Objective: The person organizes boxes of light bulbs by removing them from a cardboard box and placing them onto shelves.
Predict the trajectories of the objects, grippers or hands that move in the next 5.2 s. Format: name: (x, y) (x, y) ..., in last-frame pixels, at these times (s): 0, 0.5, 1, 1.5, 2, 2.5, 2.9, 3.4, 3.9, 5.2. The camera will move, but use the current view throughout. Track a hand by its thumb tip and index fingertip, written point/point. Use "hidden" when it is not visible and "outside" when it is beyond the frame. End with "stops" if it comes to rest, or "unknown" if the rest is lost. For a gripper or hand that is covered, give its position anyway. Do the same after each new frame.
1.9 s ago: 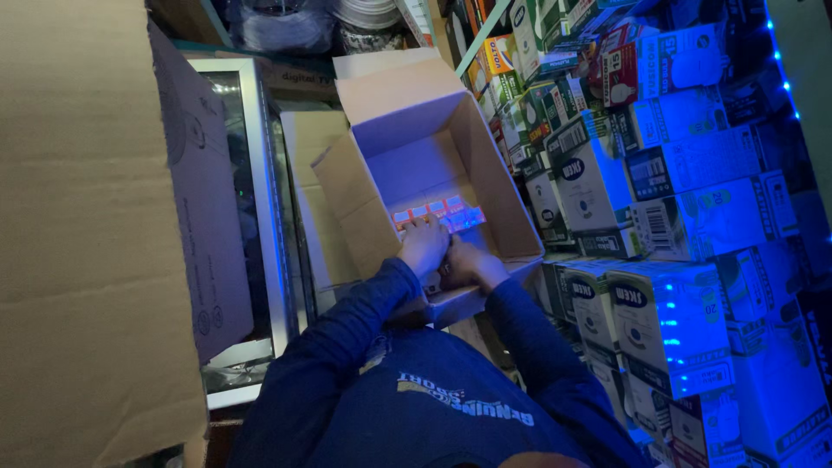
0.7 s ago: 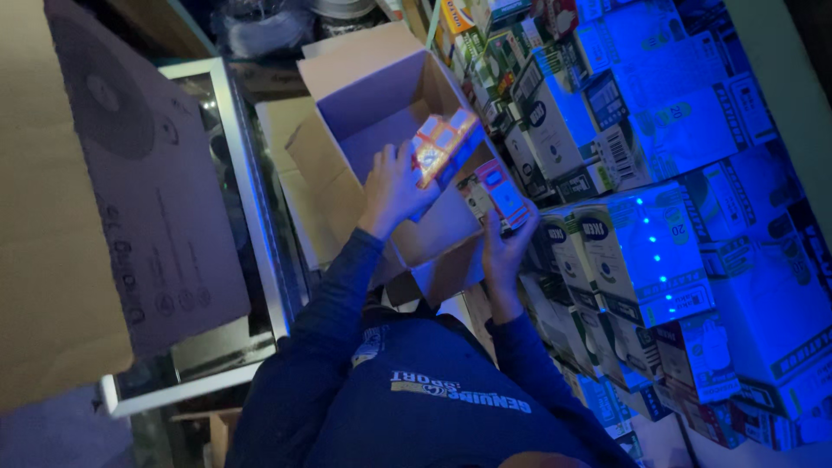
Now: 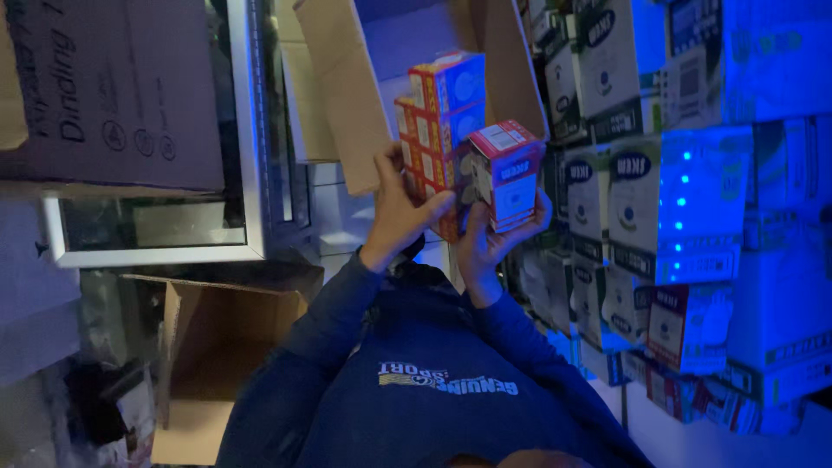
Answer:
red and yellow BESS bulb multipack: (442, 137) (441, 252) (470, 349) (520, 450) (537, 467) (541, 464) (528, 436) (519, 402) (524, 400) (663, 439)
small red SKEM bulb box: (504, 174) (508, 283) (517, 386) (555, 450) (587, 455) (603, 440) (607, 414) (562, 366) (582, 367) (580, 360)
left hand: (447, 197)/(405, 147) (429, 282)/(429, 238) (450, 376)/(449, 328) (501, 457)/(500, 405) outside/(517, 419) (523, 463)/(522, 416) (512, 439)/(506, 394) (508, 407)/(494, 370) (515, 406)/(501, 371) (581, 460)/(574, 409)
right hand: (482, 202)/(538, 192) (482, 319)/(541, 312) (499, 430)/(541, 422) outside/(585, 467) outside outside/(616, 461) (603, 447)/(609, 433) (585, 404)/(587, 394) (575, 403)/(604, 410) (639, 443)/(636, 412)

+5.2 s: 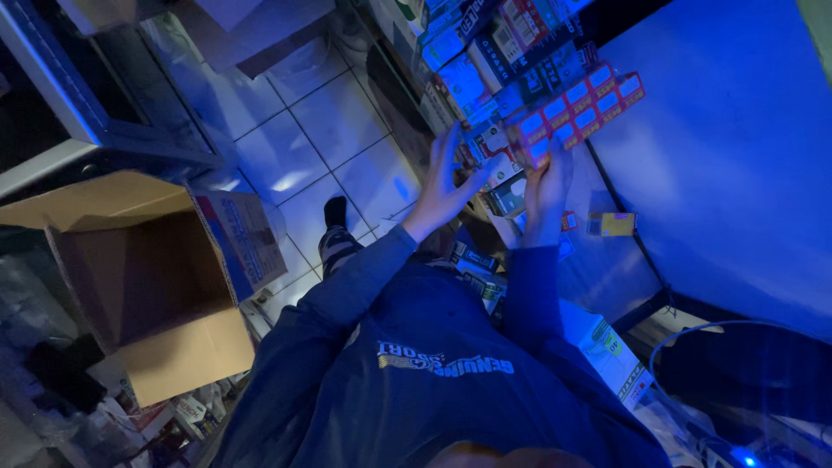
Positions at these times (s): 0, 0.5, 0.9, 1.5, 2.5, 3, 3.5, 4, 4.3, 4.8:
red and yellow BESS bulb multipack: (576, 114) (565, 90) (556, 91) (558, 86) (543, 101) stops
open brown cardboard box: (234, 10) (234, 10) (234, 10) (234, 10) (234, 10) (234, 10) (234, 10) outside outside outside
left hand: (485, 173)/(455, 122) (489, 169)/(454, 118) (490, 167)/(454, 114) (486, 164)/(447, 116) (429, 167)/(399, 125) (294, 103)/(268, 65) (193, 14)/outside outside outside outside
right hand: (562, 142)/(555, 122) (547, 121)/(554, 104) (539, 115)/(549, 97) (552, 120)/(565, 111) (460, 152)/(457, 137) (319, 72)/(313, 55) outside outside outside outside

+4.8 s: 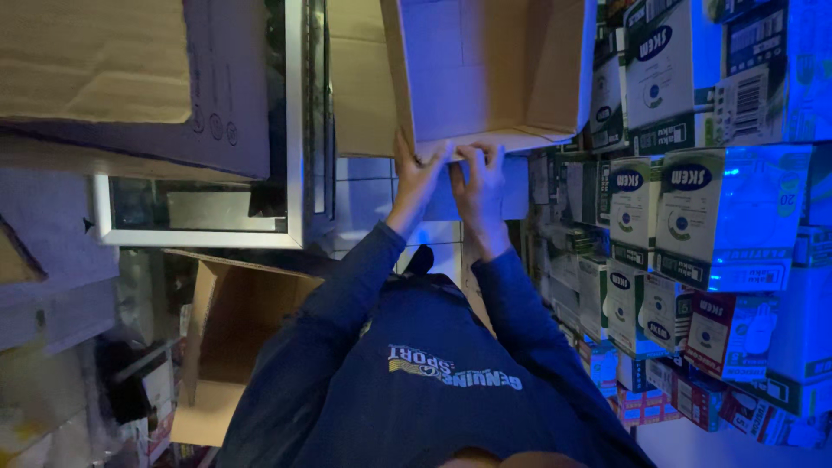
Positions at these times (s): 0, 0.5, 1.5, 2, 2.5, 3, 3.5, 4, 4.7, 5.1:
open brown cardboard box: (487, 65) (488, 62) (461, 215) (446, 277) (365, 316) (278, 339) (238, 322) (250, 302) (246, 326) (223, 341)
left hand: (447, 148)/(399, 127) (426, 147)/(398, 113) (395, 328)/(370, 284) (375, 412)/(354, 364) outside/(233, 442) outside outside/(122, 449) outside/(109, 450) (177, 432)/(195, 415) (170, 443)/(105, 464)
right hand: (454, 163)/(461, 148) (442, 165)/(453, 136) (512, 333)/(562, 309) (494, 399)/(519, 377) (400, 450)/(404, 419) outside/(318, 458) (329, 439)/(324, 405) (290, 401)/(294, 390) outside/(275, 459) outside/(259, 450)

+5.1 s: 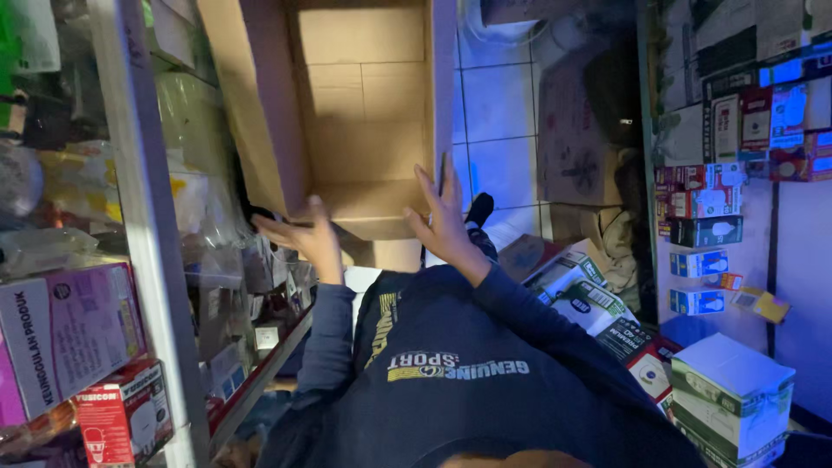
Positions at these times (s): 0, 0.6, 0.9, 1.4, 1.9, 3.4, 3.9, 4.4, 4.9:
left hand: (315, 199)/(254, 217) (502, 229)/(489, 179) (581, 264)/(590, 211) (631, 330)/(648, 292) (701, 371)/(695, 324) (758, 402)/(750, 367) (758, 395)/(746, 363) (745, 384)/(727, 348) (747, 378)/(741, 348)
right hand: (408, 211)/(421, 167) (504, 221)/(545, 184) (596, 257)/(649, 241) (689, 363)/(733, 370) (770, 464)/outside (724, 444)/(750, 467) (723, 441)/outside (734, 449)/outside outside

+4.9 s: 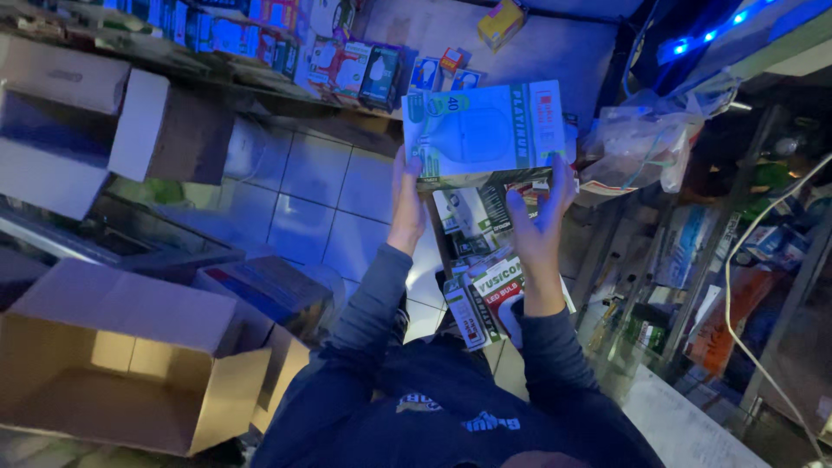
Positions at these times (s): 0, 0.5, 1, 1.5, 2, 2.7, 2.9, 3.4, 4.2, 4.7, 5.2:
large green and white Platinum bulb box: (484, 133) (436, 162) (450, 166) (440, 163) (416, 165) (357, 172) (342, 173) (312, 169) (338, 127) (342, 118) (343, 95)
red SKEM / Yusicon bulb box: (530, 183) (530, 183) (544, 148) (542, 148) (536, 151) (453, 167) (418, 161) (330, 124) (385, 8) outside outside
left hand: (413, 160)/(412, 139) (378, 205)/(390, 189) (399, 207)/(407, 195) (392, 203)/(406, 189) (367, 209)/(382, 194) (308, 233)/(328, 213) (292, 232)/(311, 214) (261, 226)/(279, 208) (276, 169)/(297, 160) (273, 152)/(298, 145) (272, 126)/(304, 118)
right hand: (513, 195)/(558, 155) (514, 219)/(557, 184) (518, 184)/(556, 146) (531, 179)/(558, 145) (550, 179)/(572, 150) (481, 200)/(495, 160) (448, 194)/(460, 154) (358, 154)/(369, 121) (415, 8)/outside outside outside

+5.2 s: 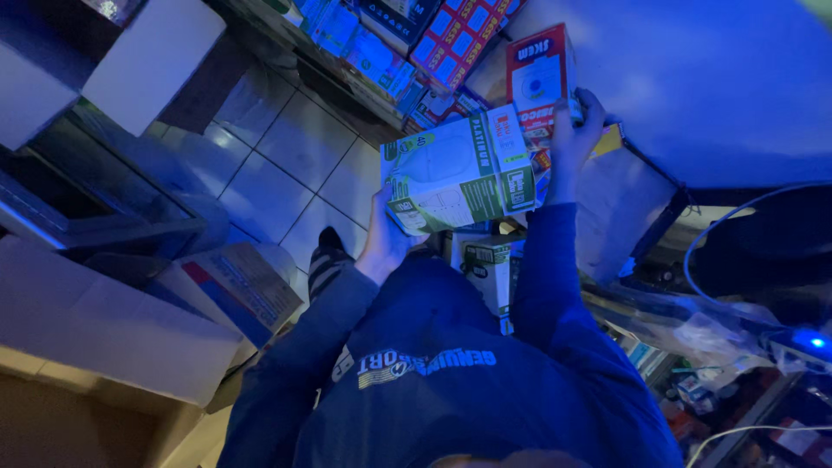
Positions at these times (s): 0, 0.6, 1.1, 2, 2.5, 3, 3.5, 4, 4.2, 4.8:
large green and white Platinum bulb box: (458, 170) (410, 177) (384, 178) (395, 181) (396, 181) (420, 181) (470, 204) (544, 136) (555, 113) (589, 128)
red SKEM / Yusicon bulb box: (542, 81) (506, 141) (458, 141) (497, 121) (516, 61) stops
left hand: (386, 188)/(416, 186) (339, 201)/(369, 192) (317, 205)/(347, 193) (328, 209)/(356, 197) (329, 207)/(357, 195) (352, 213)/(364, 200) (386, 231)/(383, 187) (397, 217)/(404, 187) (397, 216)/(405, 191) (470, 214)/(474, 179)
right hand: (565, 102)/(581, 92) (513, 148)/(546, 134) (497, 156)/(532, 144) (520, 134)/(507, 132) (501, 126)/(506, 115) (506, 180)/(486, 169) (537, 223)/(520, 199) (564, 211)/(556, 184) (567, 181)/(556, 165) (572, 196)/(567, 181)

